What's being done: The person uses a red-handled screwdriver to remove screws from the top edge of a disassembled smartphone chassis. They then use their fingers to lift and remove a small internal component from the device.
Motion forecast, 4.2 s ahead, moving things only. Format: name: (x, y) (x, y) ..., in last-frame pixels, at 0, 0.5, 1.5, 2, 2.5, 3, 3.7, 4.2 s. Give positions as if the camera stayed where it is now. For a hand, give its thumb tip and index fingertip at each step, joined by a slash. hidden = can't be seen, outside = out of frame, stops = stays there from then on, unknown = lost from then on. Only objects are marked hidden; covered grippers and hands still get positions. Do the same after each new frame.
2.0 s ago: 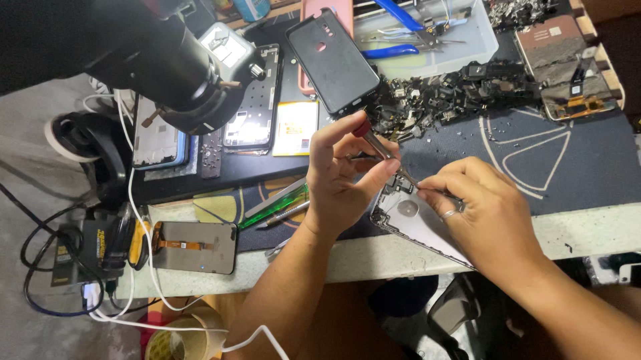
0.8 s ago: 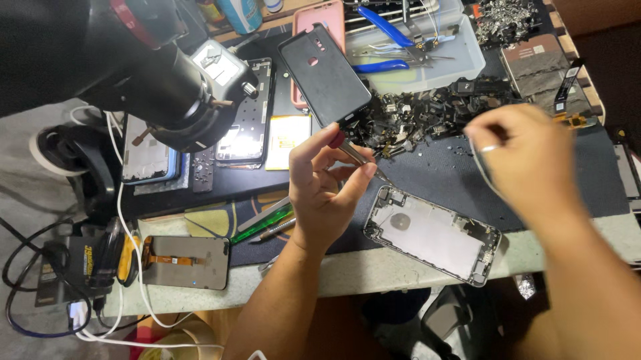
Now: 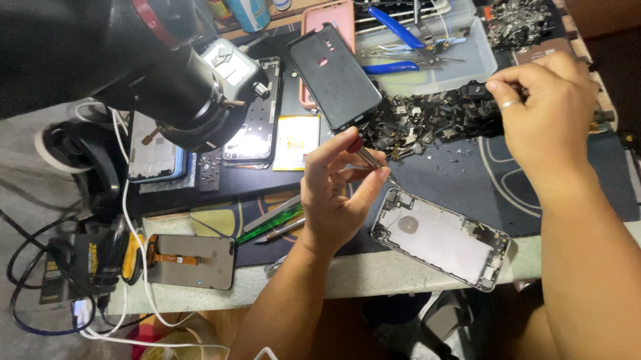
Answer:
black oblong phone module: (485, 91) (490, 92) (492, 150) (466, 156) (453, 174) (492, 139) (487, 143) (479, 161)
right hand: (495, 88)/(500, 85) (510, 98)/(516, 87) (497, 160)/(509, 160) (476, 172)/(484, 167) (464, 190)/(468, 185) (497, 152)/(506, 145) (496, 158)/(503, 148) (490, 180)/(495, 170)

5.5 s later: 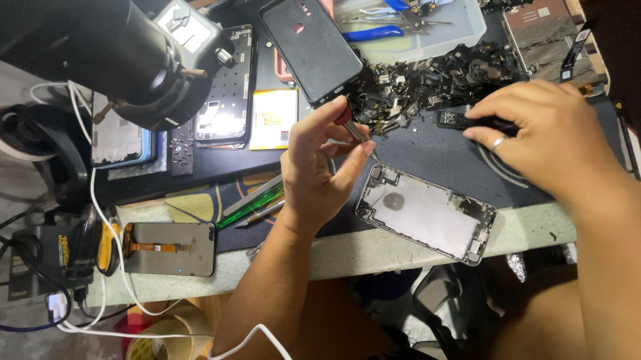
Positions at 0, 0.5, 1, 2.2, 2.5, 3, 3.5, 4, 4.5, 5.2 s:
red-handled screwdriver: (358, 135) (375, 141) (387, 140) (408, 142) (406, 141) (410, 141) hidden hidden hidden (401, 149)
silver smartphone chassis: (426, 213) (411, 204) (438, 203) (437, 196) (436, 195) (434, 195) (433, 200) (428, 204) (428, 204) (425, 198)
left hand: (369, 142)/(339, 100) (383, 151)/(372, 110) (396, 152)/(370, 116) (412, 155)/(397, 122) (409, 152)/(397, 120) (412, 152)/(398, 121) (419, 158)/(427, 130) (417, 153)/(413, 117) (417, 154)/(415, 119) (405, 155)/(393, 121)
right hand: (473, 135)/(480, 113) (403, 228)/(405, 179) (428, 242)/(430, 184) (430, 242)/(425, 183) (430, 240)/(426, 184) (429, 241)/(427, 175) (425, 238)/(423, 178) (420, 242)/(416, 182) (420, 242)/(414, 180) (411, 233)/(420, 177)

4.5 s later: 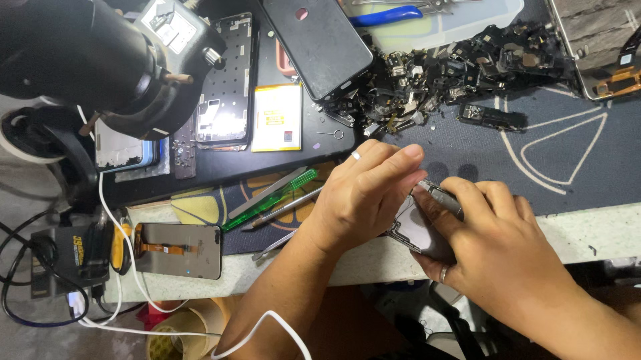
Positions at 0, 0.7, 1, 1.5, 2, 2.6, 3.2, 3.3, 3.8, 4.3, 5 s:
red-handled screwdriver: hidden (399, 170) (407, 173) (392, 151) (393, 161) (417, 169) (423, 169) (408, 170) (407, 172) (397, 151) (375, 143)
left hand: (422, 171)/(412, 142) (407, 173)/(387, 142) (414, 179)/(407, 147) (409, 164)/(371, 117) (408, 170)/(376, 137) (414, 179)/(411, 152) (425, 175)/(426, 141) (430, 178)/(409, 138) (429, 182)/(407, 143) (411, 162)/(373, 121) (394, 152)/(345, 115)
right hand: (427, 259)/(423, 192) (417, 250)/(429, 190) (415, 249)/(428, 192) (416, 250)/(430, 201) (417, 251)/(425, 197) (416, 247)/(426, 195) (417, 249)/(429, 198) (417, 250)/(429, 195) (417, 250)/(428, 199) (417, 249)/(427, 197) (416, 255)/(436, 202)

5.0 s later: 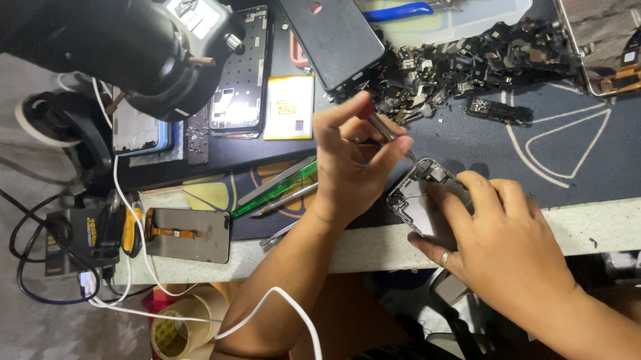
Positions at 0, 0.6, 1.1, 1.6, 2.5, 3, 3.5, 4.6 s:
red-handled screwdriver: (387, 132) (376, 156) (377, 152) (377, 153) (374, 146) (388, 146) (397, 155) (414, 160)
silver smartphone chassis: (437, 214) (443, 232) (440, 230) (443, 232) (442, 232) (440, 231) (444, 232) (450, 234)
left hand: (403, 143)/(360, 104) (391, 167)/(370, 119) (393, 165)/(373, 118) (392, 166)/(372, 115) (391, 155)/(359, 110) (404, 157)/(371, 118) (411, 169)/(392, 131) (416, 173)/(408, 143)
right hand: (421, 244)/(441, 193) (425, 198)/(422, 180) (425, 193)/(427, 185) (420, 182)/(430, 175) (418, 188)/(425, 172) (423, 186)/(424, 174) (421, 181)/(426, 171) (427, 181)/(430, 168)

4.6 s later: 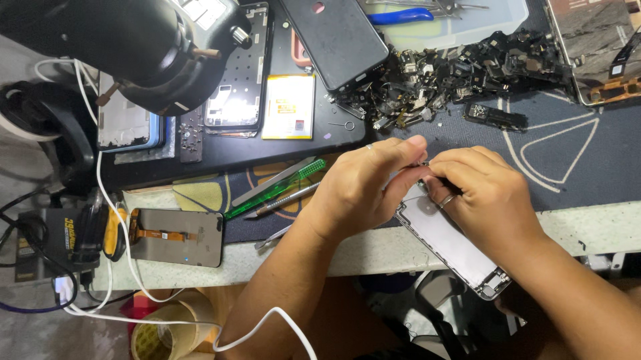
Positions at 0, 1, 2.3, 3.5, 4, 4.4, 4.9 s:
red-handled screwdriver: (422, 160) hidden hidden hidden hidden (409, 152) (409, 154)
left hand: (422, 173)/(418, 142) (448, 174)/(454, 143) (438, 173)/(434, 144) (441, 172)/(437, 136) (435, 171)/(434, 134) (426, 163)/(410, 119) (422, 163)/(403, 125)

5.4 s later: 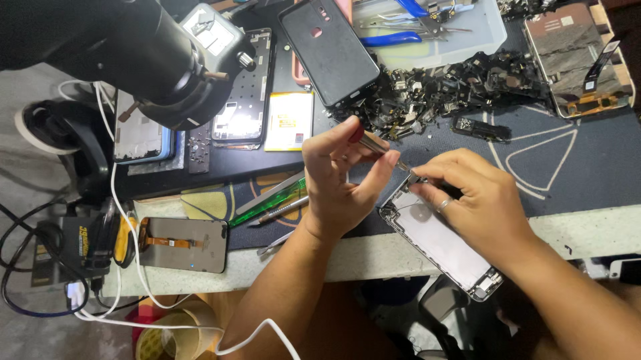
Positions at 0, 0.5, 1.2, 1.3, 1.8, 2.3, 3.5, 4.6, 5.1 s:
red-handled screwdriver: (380, 149) (371, 146) (384, 160) (384, 163) (384, 162) (388, 168) (386, 167) (371, 158) (383, 158)
silver smartphone chassis: (441, 237) (453, 234) (441, 233) (438, 234) (437, 237) (440, 236) (444, 241) (427, 235) (424, 238)
left hand: (392, 159)/(349, 127) (385, 155)/(337, 126) (398, 169)/(381, 133) (397, 171)/(385, 137) (398, 172)/(384, 133) (400, 177)/(387, 149) (397, 176)/(384, 143) (382, 175)/(351, 137) (393, 174)/(373, 133)
right hand: (421, 190)/(420, 172) (485, 122)/(489, 115) (423, 206)/(429, 189) (418, 207)/(420, 191) (421, 199)/(425, 190) (419, 199)/(424, 190) (424, 213)/(434, 176) (433, 295)/(417, 214) (433, 292)/(418, 215)

